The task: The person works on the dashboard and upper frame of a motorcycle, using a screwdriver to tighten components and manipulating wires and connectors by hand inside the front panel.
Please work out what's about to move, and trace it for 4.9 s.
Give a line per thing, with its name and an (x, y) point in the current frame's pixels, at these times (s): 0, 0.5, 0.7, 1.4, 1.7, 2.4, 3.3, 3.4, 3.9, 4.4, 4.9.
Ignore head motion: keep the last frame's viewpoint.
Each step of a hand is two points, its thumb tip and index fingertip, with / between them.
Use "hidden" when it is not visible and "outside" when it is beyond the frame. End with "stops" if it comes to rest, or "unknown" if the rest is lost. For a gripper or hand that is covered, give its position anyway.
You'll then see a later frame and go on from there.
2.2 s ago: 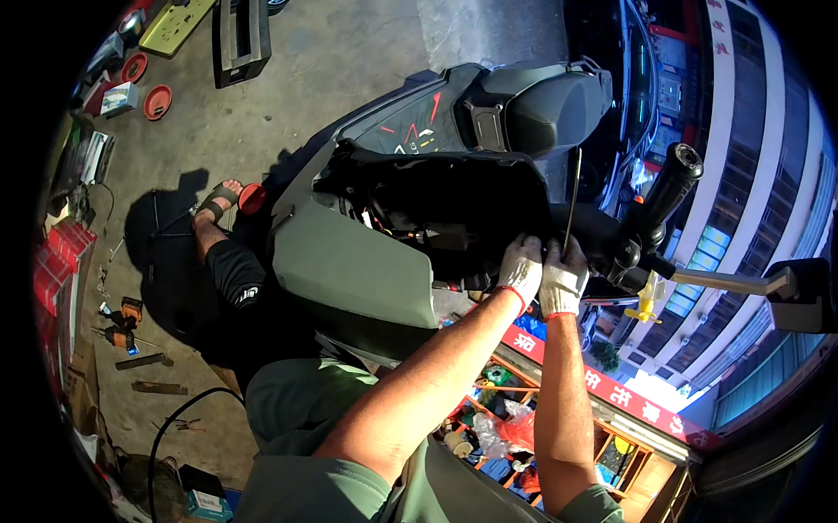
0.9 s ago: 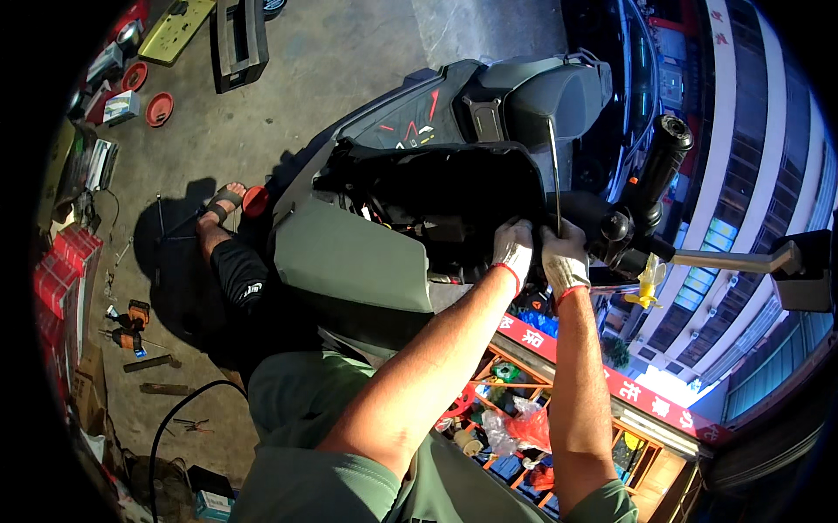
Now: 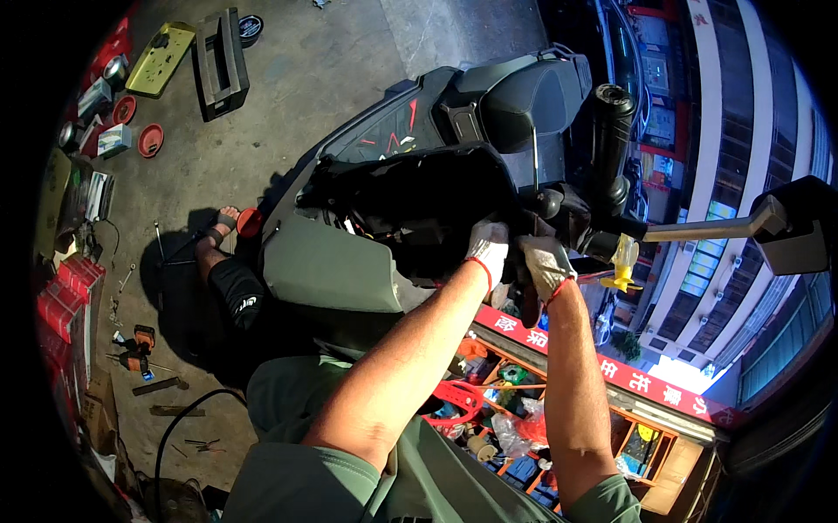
long screwdriver with red handle: (537, 220) (533, 223) (529, 224) (518, 227) (520, 229) (513, 241) (503, 294) (504, 321) (505, 341) (511, 340) (499, 350)
left hand: (505, 225)/(517, 220) (502, 222)/(508, 217) (509, 224)/(512, 223) (510, 224)/(514, 229) (517, 199)/(515, 212) (506, 198)/(506, 197) (518, 195)/(513, 199) (506, 189)/(501, 208) (502, 239)/(497, 262) (493, 279)/(495, 284) (479, 351)/(482, 346)
right hand: (521, 238)/(517, 229) (512, 241)/(506, 230) (504, 244)/(500, 238) (497, 240)/(496, 236) (504, 230)/(510, 221) (503, 240)/(518, 230) (501, 313)/(505, 296) (499, 334)/(499, 329) (487, 356)/(484, 341) (494, 351)/(501, 324) (485, 359)/(486, 334)

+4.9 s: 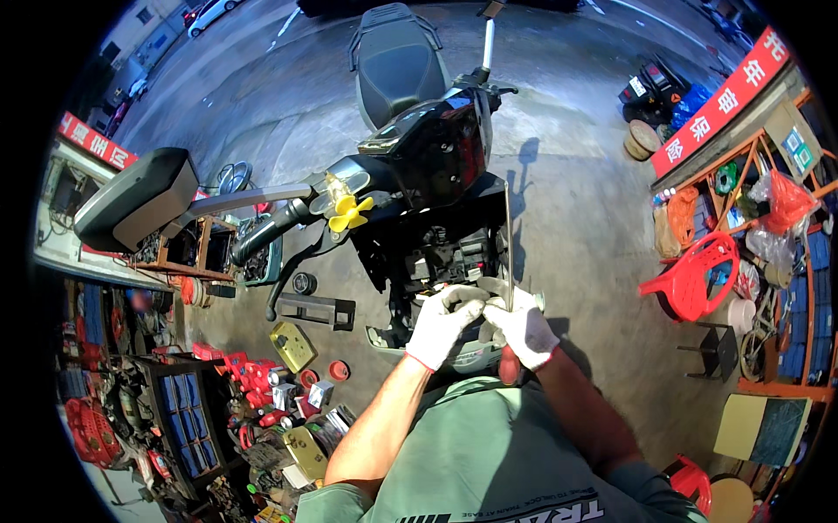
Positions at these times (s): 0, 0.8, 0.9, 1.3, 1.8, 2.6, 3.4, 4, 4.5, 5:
long screwdriver with red handle: (509, 281) (507, 321) (508, 320) (506, 324) (505, 325) (494, 310) (484, 305) (495, 305) stops
left hand: (480, 307)/(484, 298) (450, 249)/(460, 252) (452, 249)/(463, 252) (455, 252)/(464, 255) (457, 252)/(468, 260) (459, 229)/(466, 229) (456, 222)/(459, 220) (459, 219)/(459, 216) (435, 189)/(456, 197) (443, 188)/(454, 195)
right hand: (489, 308)/(481, 286) (523, 345)/(513, 317) (523, 345)/(512, 318) (520, 347)/(505, 324) (518, 347)/(504, 330) (496, 315)/(481, 302) (481, 301)/(469, 288) (508, 368)/(517, 334) (516, 374)/(528, 347) (526, 367)/(521, 349)

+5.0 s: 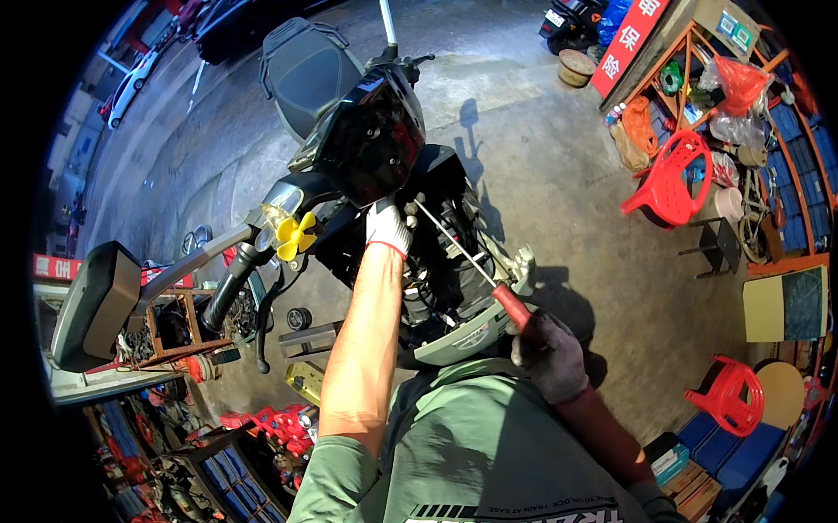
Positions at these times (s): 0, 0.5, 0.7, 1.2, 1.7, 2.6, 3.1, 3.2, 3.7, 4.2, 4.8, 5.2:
long screwdriver with red handle: (483, 273) (483, 276) (485, 273) (484, 272) (481, 274) (482, 273) (484, 271) (485, 270) (492, 267) (480, 271) (488, 286) (508, 321)
left hand: (388, 176)/(402, 180) (386, 177)/(400, 177) (384, 178)/(397, 179) (387, 180)/(399, 179) (387, 178)/(399, 180) (386, 179)/(401, 181) (389, 178)/(399, 181) (390, 178)/(402, 181) (394, 220)/(401, 213) (350, 216)/(364, 208) (363, 218)/(364, 200) (335, 209)/(349, 212)
right hand: (534, 327)/(522, 310) (536, 317)/(524, 307) (543, 315)/(527, 308) (547, 312)/(530, 311) (537, 318)/(522, 322) (534, 315)/(523, 305) (542, 307)/(525, 315) (549, 304)/(533, 318) (556, 307)/(535, 307) (543, 307)/(522, 311) (548, 336)/(527, 336) (552, 391)/(530, 368)

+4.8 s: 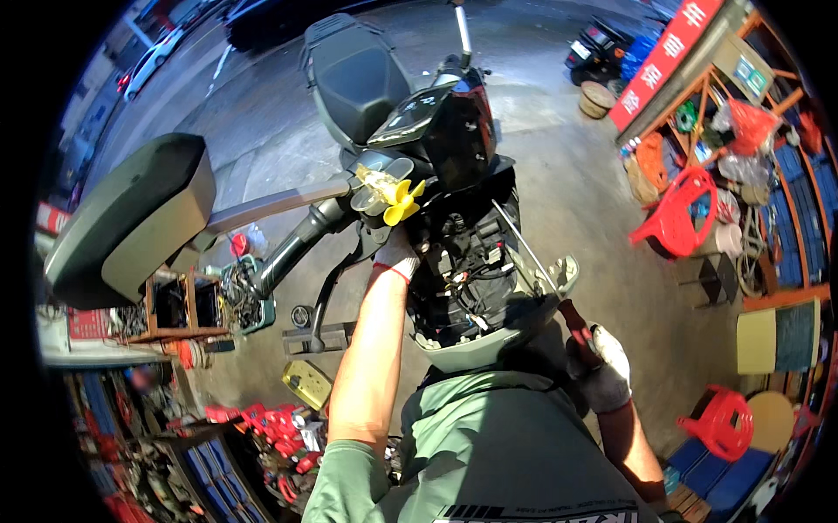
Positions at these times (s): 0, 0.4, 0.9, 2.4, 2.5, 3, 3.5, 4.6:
long screwdriver with red handle: (550, 282) (564, 316) (592, 325) (507, 315) (472, 328) (385, 319) (372, 241) (352, 232)
left hand: (416, 212)/(417, 194) (394, 197)/(408, 202) (400, 206)/(407, 201) (432, 286)/(420, 285) (469, 306)/(445, 298) (388, 318)/(388, 314) (378, 249)/(370, 230) (380, 226)/(374, 209)
right hand: (602, 329)/(581, 330) (602, 381)/(579, 362) (611, 389)/(585, 367) (548, 395)/(534, 378) (504, 397)/(494, 381) (404, 351)/(399, 340) (439, 206)/(422, 198) (427, 199)/(425, 201)

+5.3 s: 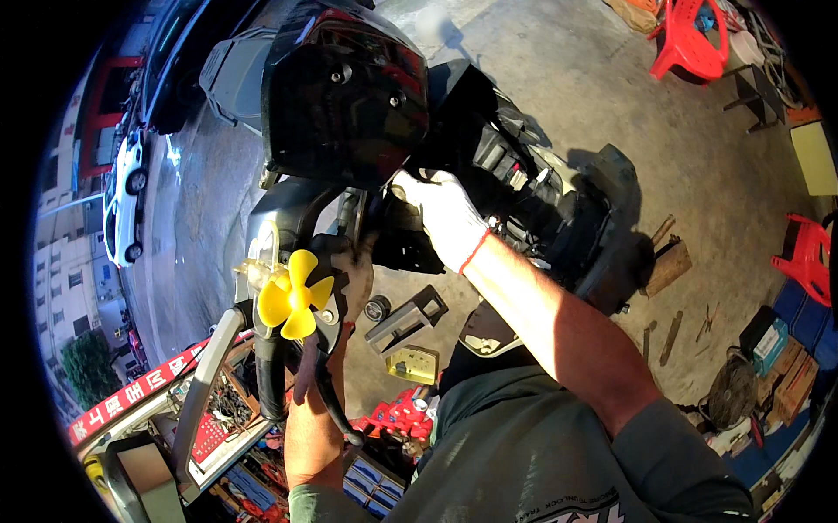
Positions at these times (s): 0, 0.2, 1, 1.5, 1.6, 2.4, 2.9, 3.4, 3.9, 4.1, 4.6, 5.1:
long screwdriver with red handle: (338, 264) (335, 262) (329, 269) (336, 265) (341, 267) (356, 241) (356, 239) (363, 235) (360, 233) (359, 232) (346, 247) hidden
left hand: (364, 233)/(351, 209) (358, 235)/(345, 212) (361, 235)/(345, 215) (370, 229)/(355, 208) (375, 225)/(359, 200) (373, 222)/(362, 193) (370, 225)/(359, 200) (375, 221)/(371, 201) (376, 221)/(369, 207) (374, 218)/(365, 198) (357, 246)/(346, 225) (368, 265)/(349, 246)
right hand: (392, 175)/(395, 180) (394, 174)/(393, 179) (392, 181)/(391, 195) (384, 188)/(397, 193) (386, 188)/(401, 194) (386, 175)/(397, 185) (389, 175)/(399, 188) (395, 198)/(392, 190) (390, 201)/(389, 192) (388, 210)/(387, 197) (396, 192)/(383, 194) (407, 185)/(380, 182)

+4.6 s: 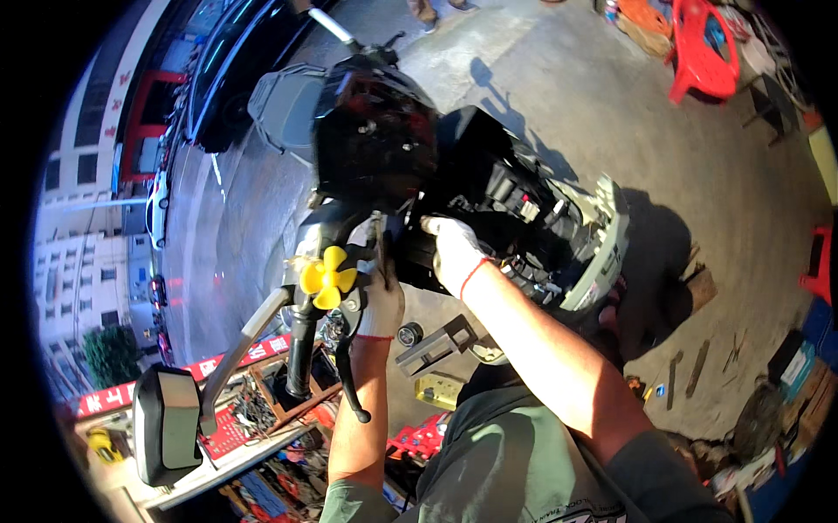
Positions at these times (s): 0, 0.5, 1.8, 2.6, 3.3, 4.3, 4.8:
long screwdriver with red handle: (381, 261) hidden (379, 273) (388, 261) (375, 263) (442, 369) (435, 367)
left hand: (391, 261)/(382, 244) (399, 279)/(384, 262) (386, 274)/(375, 258) (388, 259)/(381, 244) (385, 261)/(381, 245) (374, 309)/(358, 291) (399, 238)/(371, 226)
right hand: (425, 219)/(415, 220) (435, 213)/(413, 210) (425, 206)/(418, 211) (401, 222)/(398, 216) (415, 221)/(403, 220) (464, 399)/(462, 397) (457, 399)/(449, 386)

